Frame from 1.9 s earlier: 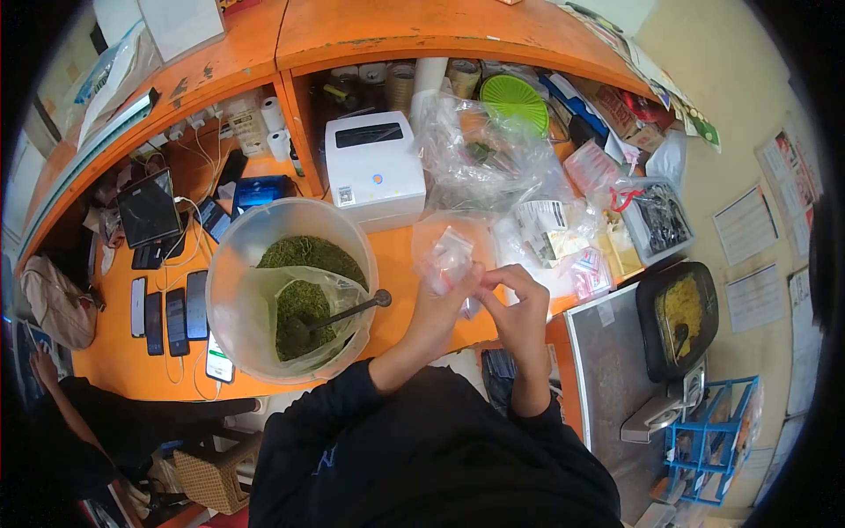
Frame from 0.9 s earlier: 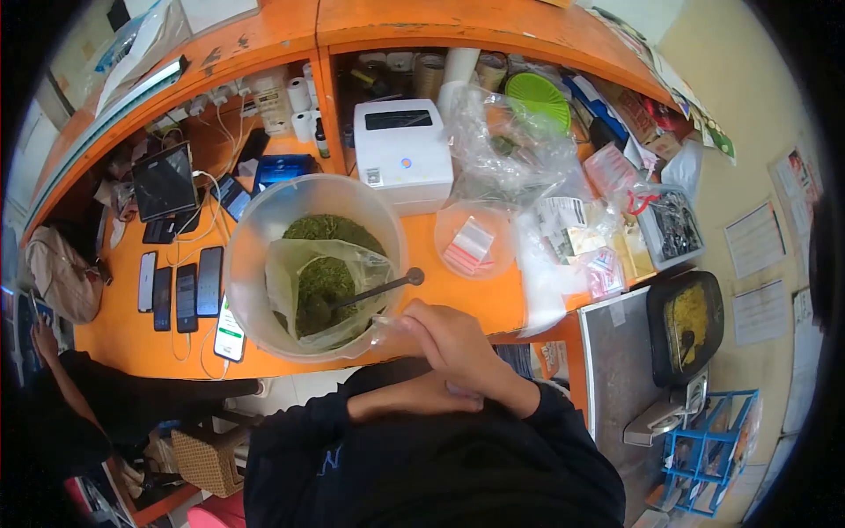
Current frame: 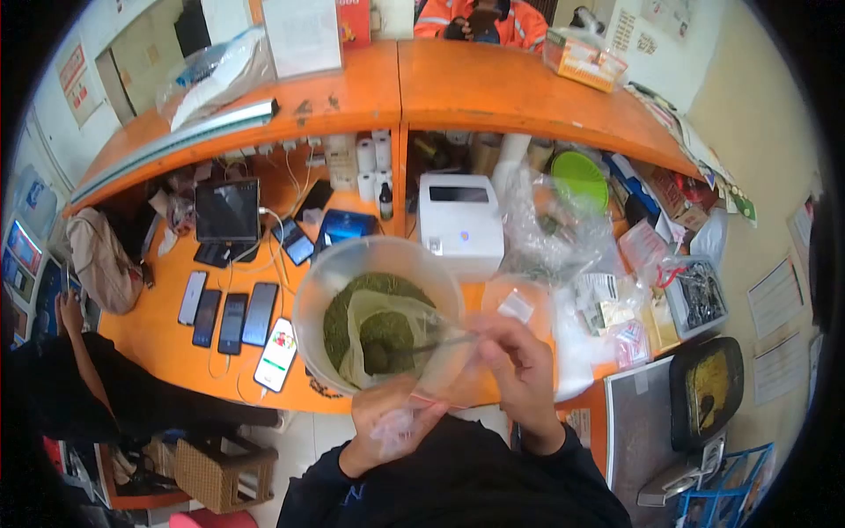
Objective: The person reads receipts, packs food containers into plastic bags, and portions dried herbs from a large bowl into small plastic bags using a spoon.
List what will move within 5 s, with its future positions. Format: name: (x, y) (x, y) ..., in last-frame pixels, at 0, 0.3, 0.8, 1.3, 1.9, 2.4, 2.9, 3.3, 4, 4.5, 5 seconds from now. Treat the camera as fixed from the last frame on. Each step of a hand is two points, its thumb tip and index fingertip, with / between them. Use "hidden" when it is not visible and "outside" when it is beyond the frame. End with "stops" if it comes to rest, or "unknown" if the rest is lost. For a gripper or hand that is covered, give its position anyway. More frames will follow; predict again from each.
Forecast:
bunch of small zip bags: (393, 428) (390, 427) (412, 433) (416, 445) (267, 428) (239, 442) (270, 393) (273, 389) (285, 381) (310, 373) (330, 340)
black spoon: (415, 350) (415, 350) (415, 350) (415, 350) (405, 345) (399, 342) (396, 374) (418, 373) (426, 374) (447, 338) (436, 315)
small clear zip bag: (446, 366) (407, 367) (407, 375) (420, 401) (287, 402) (254, 419) (288, 373) (293, 369) (309, 358) (346, 356) (359, 326)
left hand: (444, 400)/(433, 399) (447, 406)/(428, 404) (437, 396)/(419, 408) (433, 407)/(426, 398) (322, 415)/(255, 379) (273, 424)/(225, 405) (322, 389)/(261, 355) (331, 387)/(267, 345) (336, 372)/(284, 324) (369, 378)/(334, 330) (377, 345)/(355, 307)
right hand: (484, 344)/(485, 324) (442, 429)/(439, 393) (451, 380)/(459, 351) (435, 400)/(421, 345) (419, 337)/(419, 333) (418, 349)/(419, 344) (417, 364)/(424, 362) (442, 347)/(442, 348) (466, 357)/(464, 357) (471, 332)/(470, 322) (442, 311)/(444, 296)

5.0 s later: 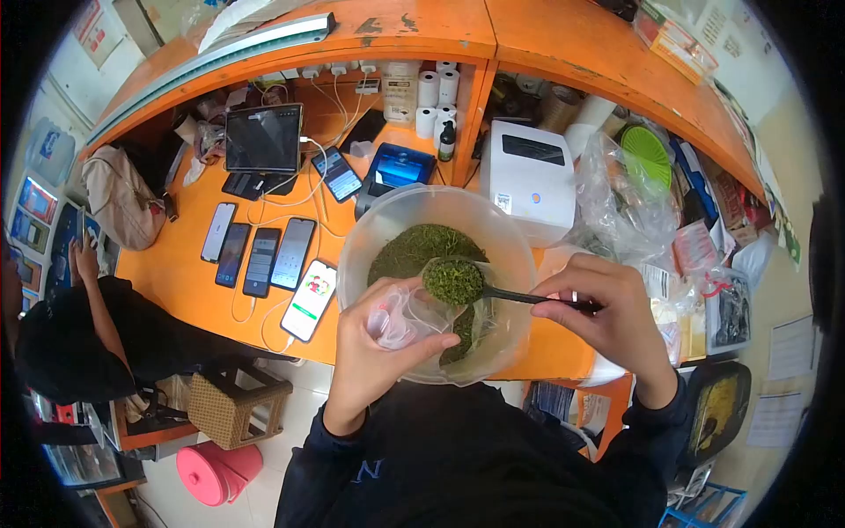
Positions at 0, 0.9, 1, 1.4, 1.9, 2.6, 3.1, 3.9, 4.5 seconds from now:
bunch of small zip bags: (392, 325) (397, 343) (390, 342) (385, 338) (458, 408) (511, 343) (432, 319) (329, 370) (364, 402)
black spoon: (508, 294) (504, 314) (503, 315) (501, 324) stops
small clear zip bag: (430, 312) (444, 312) (443, 300) (459, 326) (529, 366) (582, 333) hidden hidden hidden
small clear zip bag: hidden hidden hidden hidden hidden hidden hidden (482, 380) (450, 379)
left hand: (451, 338)/(427, 285) (454, 339)/(414, 272) (448, 338)/(404, 269) (435, 326)/(432, 305) (508, 351)/(508, 351) (557, 325)/(553, 303) (472, 303)/(460, 293) (360, 377)/(374, 338) (436, 386)/(421, 391)
right hand: (539, 313)/(544, 295) (446, 344)/(446, 312) (452, 337)/(450, 314) (494, 334)/(496, 318) (529, 365)/(550, 345) (624, 313)/(636, 286) (540, 361)/(552, 298) (593, 353)/(596, 342) (562, 335)/(644, 322)

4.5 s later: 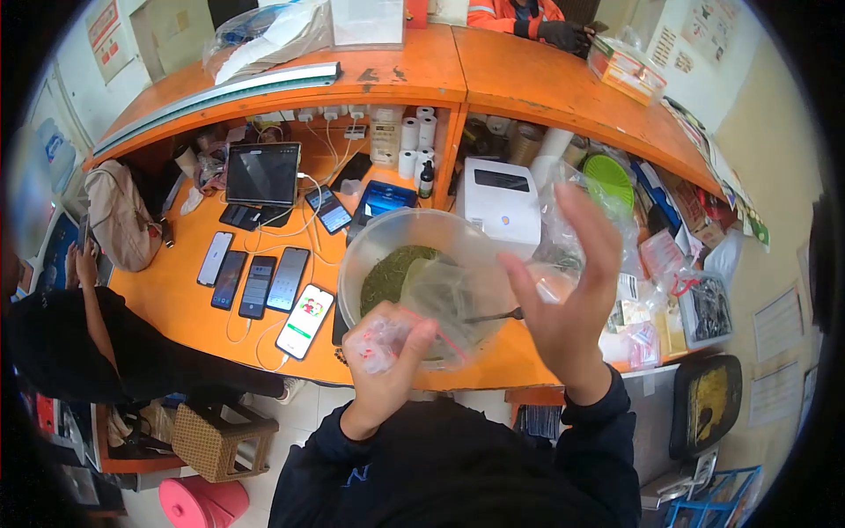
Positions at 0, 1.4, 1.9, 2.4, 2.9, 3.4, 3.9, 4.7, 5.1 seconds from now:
bunch of small zip bags: (375, 346) (425, 357) (336, 376) (276, 347) (293, 338) (297, 331) (312, 331) (389, 289) (391, 290)
black spoon: (483, 318) (483, 318) (483, 318) (454, 315) (453, 337) (439, 352) (467, 340) (492, 276) (487, 279)
small clear zip bag: (444, 321) (441, 308) (368, 340) (308, 336) (323, 323) (326, 318) (342, 314) (421, 284) (426, 284)
left hand: (433, 327)/(422, 334) (447, 329)/(421, 275) (401, 352)/(335, 296) (328, 342)/(258, 316) (347, 329)/(276, 299) (349, 325)/(286, 296) (373, 337)/(304, 288) (440, 304)/(408, 254) (440, 304)/(412, 253)
right hand: (516, 246)/(559, 214) (452, 321)/(444, 300) (472, 277)/(473, 273) (475, 314)/(480, 310) (478, 309)/(485, 312) (470, 350)/(475, 349) (493, 319)/(492, 319) (513, 274)/(513, 261) (536, 292)/(519, 263)

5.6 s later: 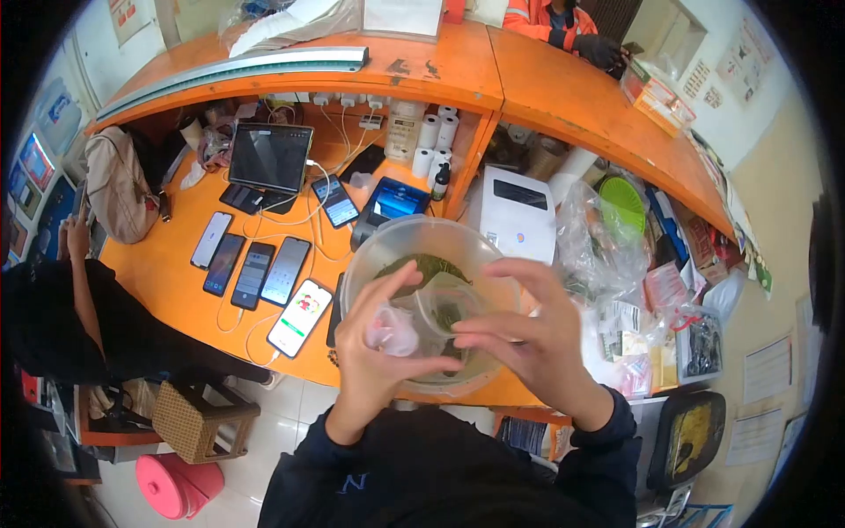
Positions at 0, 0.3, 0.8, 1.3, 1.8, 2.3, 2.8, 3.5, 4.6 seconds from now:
bunch of small zip bags: (391, 330) (383, 338) (438, 397) (479, 362) (415, 342) (407, 344) (402, 359) (426, 446) (422, 423)
black spoon: (509, 324) (511, 332) (514, 346) stops
small clear zip bag: (446, 314) (459, 334) (510, 354) (609, 328) hidden hidden hidden hidden hidden
small clear zip bag: hidden hidden hidden hidden hidden (467, 326) (478, 311) (450, 362) (439, 372)
left hand: (460, 341)/(419, 268) (441, 339)/(437, 311) (477, 352)/(479, 345) (527, 370)/(514, 329) (434, 332)/(414, 312) (438, 333)/(420, 314) (453, 350)/(449, 338) (478, 406)/(463, 410) (465, 392)/(430, 365)
right hand: (472, 339)/(470, 317) (495, 347)/(494, 332) (509, 363)/(530, 320) (630, 305)/(628, 303) (599, 245)/(610, 226) (506, 311)/(503, 310) (523, 297)/(523, 289) (466, 370)/(476, 356) (459, 368)/(447, 334)

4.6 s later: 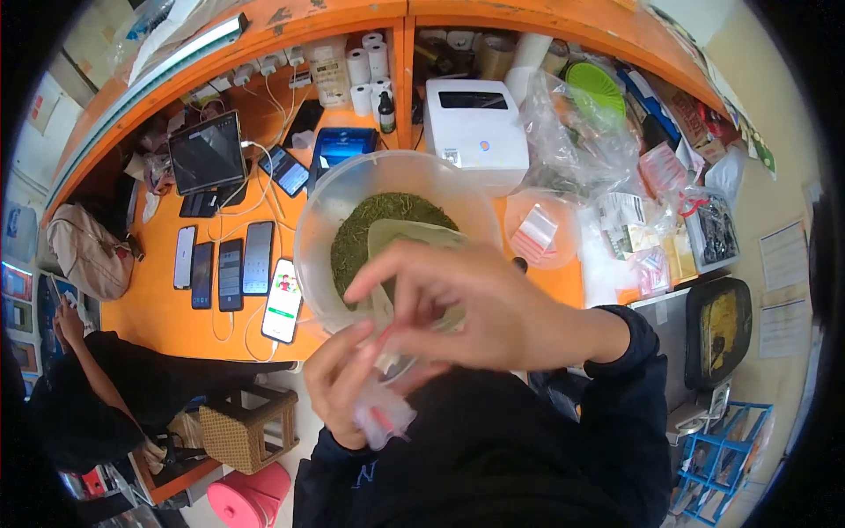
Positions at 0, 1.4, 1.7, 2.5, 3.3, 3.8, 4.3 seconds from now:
bunch of small zip bags: (382, 414) (247, 360) (249, 363) (310, 343) (344, 281) (315, 303) (361, 332)
black spoon: (519, 265) (433, 288) (432, 311) (472, 289) (488, 230) (467, 284) (467, 284)
small clear zip bag: (383, 351) (286, 313) (287, 320) (357, 300) (395, 264) (363, 257) (441, 296)
left hand: (434, 360)/(367, 347) (299, 336)/(222, 298) (309, 336)/(218, 300) (398, 328)/(300, 260) (420, 292)/(348, 211) (392, 296)/(308, 222) (406, 286)/(401, 282)
right hand: (404, 342)/(374, 305) (439, 297)/(441, 294) (457, 288)/(461, 292) (499, 275)/(496, 272) (514, 261)/(513, 226) (401, 279)/(396, 257) (450, 298)/(443, 261)

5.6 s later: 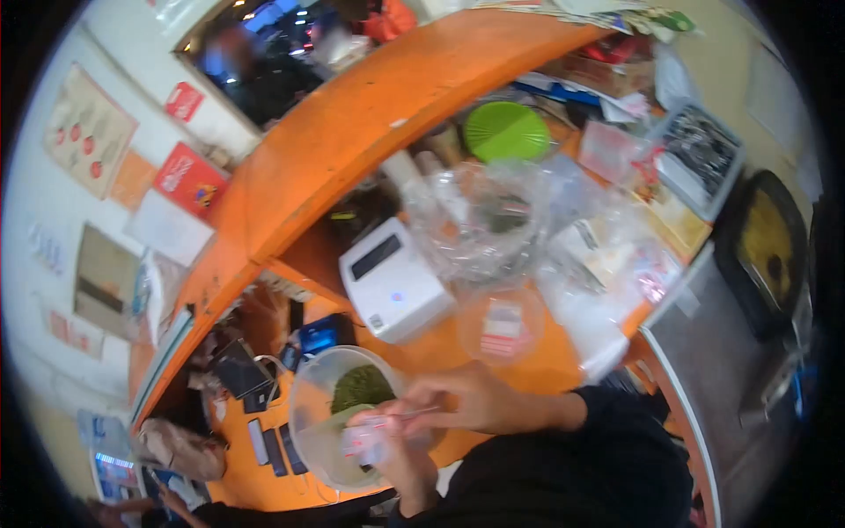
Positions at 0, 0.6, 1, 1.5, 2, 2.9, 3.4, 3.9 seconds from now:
bunch of small zip bags: (370, 438) (438, 350) (434, 367) (461, 375) (453, 376) (437, 374) (436, 394) (431, 392)
small clear zip bag: hidden (468, 324) (465, 309) (498, 316) (476, 350) (458, 341) (449, 360) (446, 357)
bagged food container with receipt: (590, 255) (590, 255) (590, 255) (590, 255) (590, 255) (589, 212) (524, 69) (427, 47)
left hand: (388, 421)/(375, 412) (459, 339)/(448, 333) (461, 343)/(452, 350) (491, 353)/(477, 357) (484, 357)/(472, 362) (467, 349)/(454, 354) (462, 366)/(453, 376) (454, 364)/(442, 372)
right hand: (414, 426)/(406, 407) (465, 318)/(465, 292) (482, 290)/(482, 271) (514, 302)/(515, 285) (612, 249)/(628, 240) (622, 179)/(618, 179) (562, 3)/(555, 17) outside

